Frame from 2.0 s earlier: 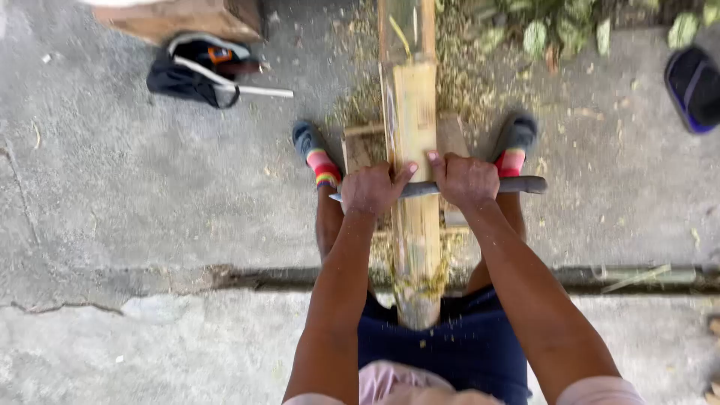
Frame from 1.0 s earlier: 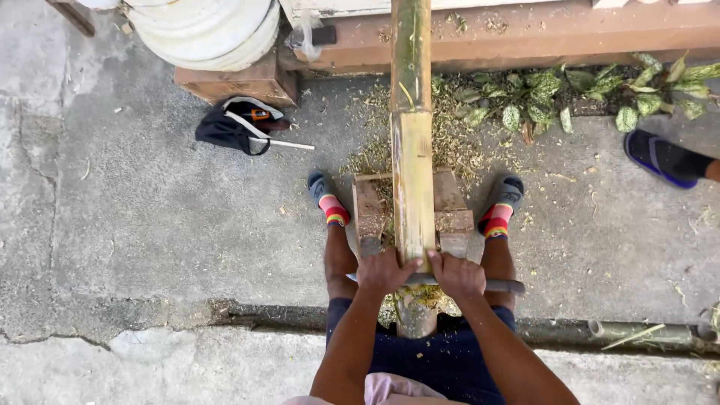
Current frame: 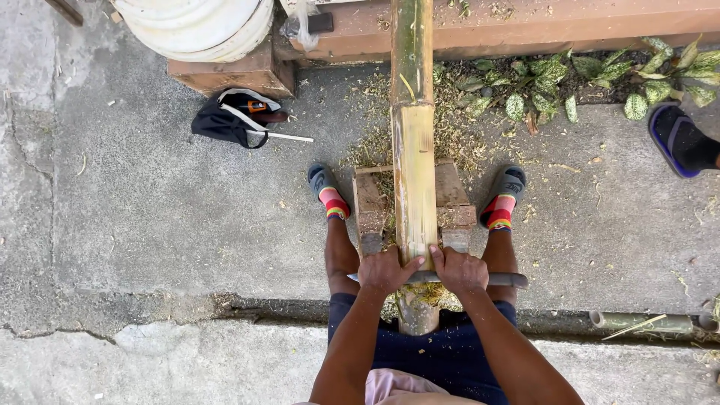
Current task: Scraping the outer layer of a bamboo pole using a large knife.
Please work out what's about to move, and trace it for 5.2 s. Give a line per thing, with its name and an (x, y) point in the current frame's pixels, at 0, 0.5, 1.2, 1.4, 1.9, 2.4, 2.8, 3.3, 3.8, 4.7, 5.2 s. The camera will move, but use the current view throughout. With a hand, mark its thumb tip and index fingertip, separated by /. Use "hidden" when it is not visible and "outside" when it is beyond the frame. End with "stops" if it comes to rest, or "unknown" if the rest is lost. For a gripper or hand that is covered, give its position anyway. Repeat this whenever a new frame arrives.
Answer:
large knife: (438, 277) (437, 274) (436, 273) (436, 268) (424, 171) (421, 113) (420, 159) (425, 279) (421, 144) (430, 223) (433, 244)
left hand: (424, 260)/(394, 262) (423, 257)/(394, 260) (415, 265)/(391, 274) (417, 254)/(392, 261) (403, 140)/(387, 145) (397, 115)/(375, 112) (395, 159)/(374, 156) (396, 278)/(376, 281) (384, 150)/(366, 149) (392, 227)/(374, 224) (392, 246)/(375, 244)
right hand: (433, 248)/(446, 262) (433, 245)/(448, 262) (424, 244)/(442, 256) (426, 240)/(442, 253) (423, 174)/(433, 182) (416, 118)/(439, 125) (416, 161)/(437, 168) (419, 279)/(439, 284) (406, 147)/(435, 151) (414, 225)/(438, 230) (419, 249)/(445, 256)

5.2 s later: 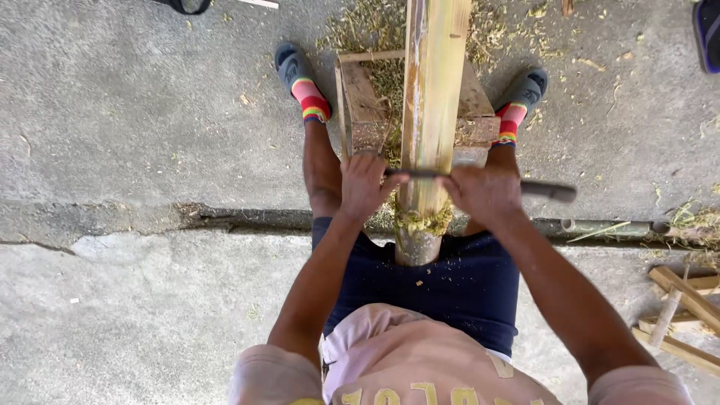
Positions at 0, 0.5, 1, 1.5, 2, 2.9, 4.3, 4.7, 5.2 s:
large knife: (457, 178) (453, 180) (454, 206) (448, 163) (459, 109) (461, 115) (451, 195) (447, 166) (446, 177)
left hand: (407, 178)/(384, 172) (406, 188)/(383, 181) (416, 205)/(393, 196) (416, 164)/(390, 162) (437, 107)/(408, 94) (431, 118)/(400, 112) (427, 198)/(402, 198) (427, 167)/(403, 163) (427, 180)/(402, 173)
right hand: (438, 182)/(468, 192) (440, 184)/(464, 190) (445, 201)/(470, 209) (441, 167)/(466, 175) (455, 113)/(472, 117) (457, 116)/(474, 125) (446, 200)/(465, 202) (444, 172)/(462, 179) (445, 179)/(460, 185)

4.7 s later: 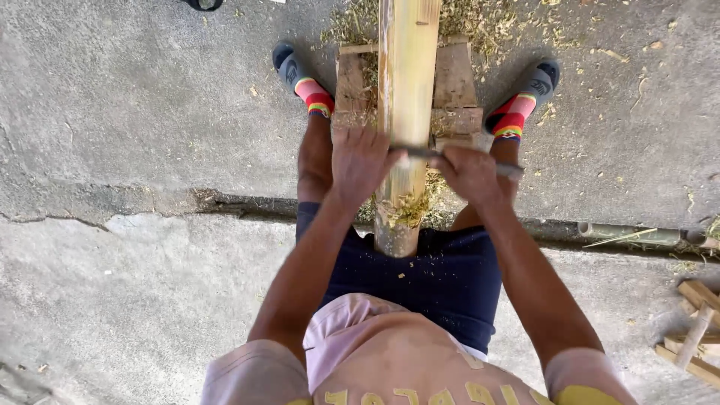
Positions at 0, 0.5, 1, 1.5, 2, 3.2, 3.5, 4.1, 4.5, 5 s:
large knife: (430, 154) (429, 165) (429, 189) (430, 196) (434, 177) (456, 92) (444, 197) (459, 44) (463, 71) (449, 152)
left hand: (405, 155)/(383, 149) (404, 168)/(379, 160) (402, 188)/(380, 177) (401, 196)/(379, 196) (402, 178)/(384, 167) (412, 93)/(390, 79) (402, 189)/(386, 181) (414, 47)/(395, 32) (412, 67)/(392, 70) (405, 150)/(385, 145)
right hand: (430, 161)/(449, 169) (431, 168)/(448, 175) (432, 187)/(450, 194) (435, 195)/(449, 200) (437, 186)/(451, 189) (452, 100)/(483, 107) (442, 202)/(465, 204) (452, 52)/(483, 62) (460, 84)/(490, 89) (448, 161)/(471, 167)

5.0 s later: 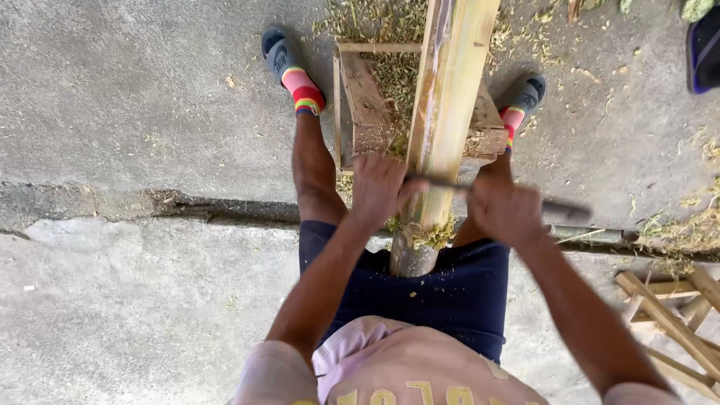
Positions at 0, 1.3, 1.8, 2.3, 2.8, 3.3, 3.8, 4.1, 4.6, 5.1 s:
large knife: (468, 189) (462, 230) (511, 18) outside (497, 105) (497, 119) (464, 209) (459, 230) (482, 98) (458, 124)
bamboo pole: (446, 113) (446, 113) (446, 113) (446, 113) (446, 113) (446, 113) (446, 113) (446, 113) (440, 86) (437, 89)
left hand: (427, 187)/(401, 178) (424, 217)/(400, 206) (444, 24)/(415, 11) unknown
right hand: (464, 196)/(486, 202) (463, 222)/(481, 229) (489, 33)/(522, 39) (491, 5)/outside (475, 112)/(501, 117) (472, 129)/(500, 137) (447, 213)/(468, 221) (444, 233)/(460, 232) (453, 149)/(475, 145) (437, 165)/(466, 143)

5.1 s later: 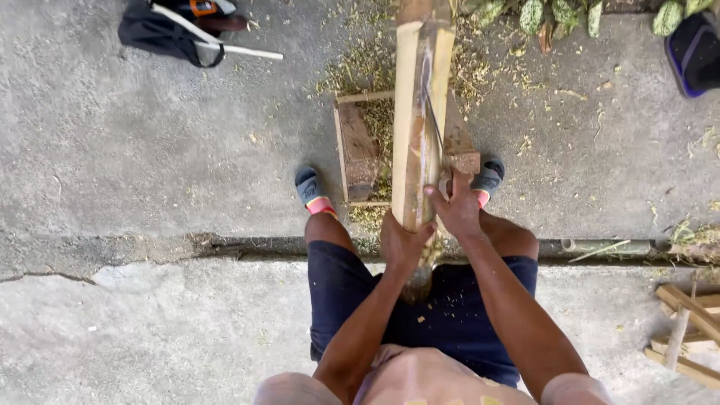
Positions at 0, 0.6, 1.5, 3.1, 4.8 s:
large knife: (440, 152) (442, 232) (433, 203) (430, 52) (433, 43)
bamboo pole: (420, 124) (412, 149) stops
left hand: (435, 229)/(400, 212) (387, 238)/(380, 211) (372, 204)/(364, 195) (395, 55)/(360, 37) (386, 53)/(362, 44)
right hand: (424, 191)/(452, 168) (445, 240)/(448, 231) (482, 203)/(489, 204) (465, 69)/(492, 81) (473, 62)/(494, 51)

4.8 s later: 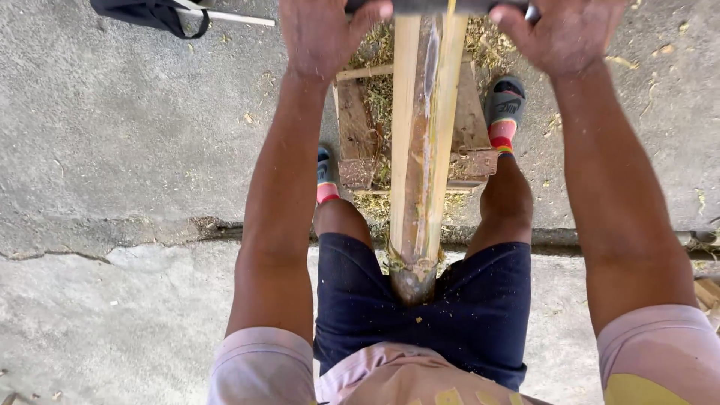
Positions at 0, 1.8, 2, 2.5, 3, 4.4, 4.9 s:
large knife: (450, 4) (440, 54) (436, 130) (434, 208) hidden (451, 174) (455, 167)
right hand: (503, 29)/(535, 11) (485, 65)/(505, 69) (473, 130)/(496, 135) (464, 208)/(485, 209) unknown

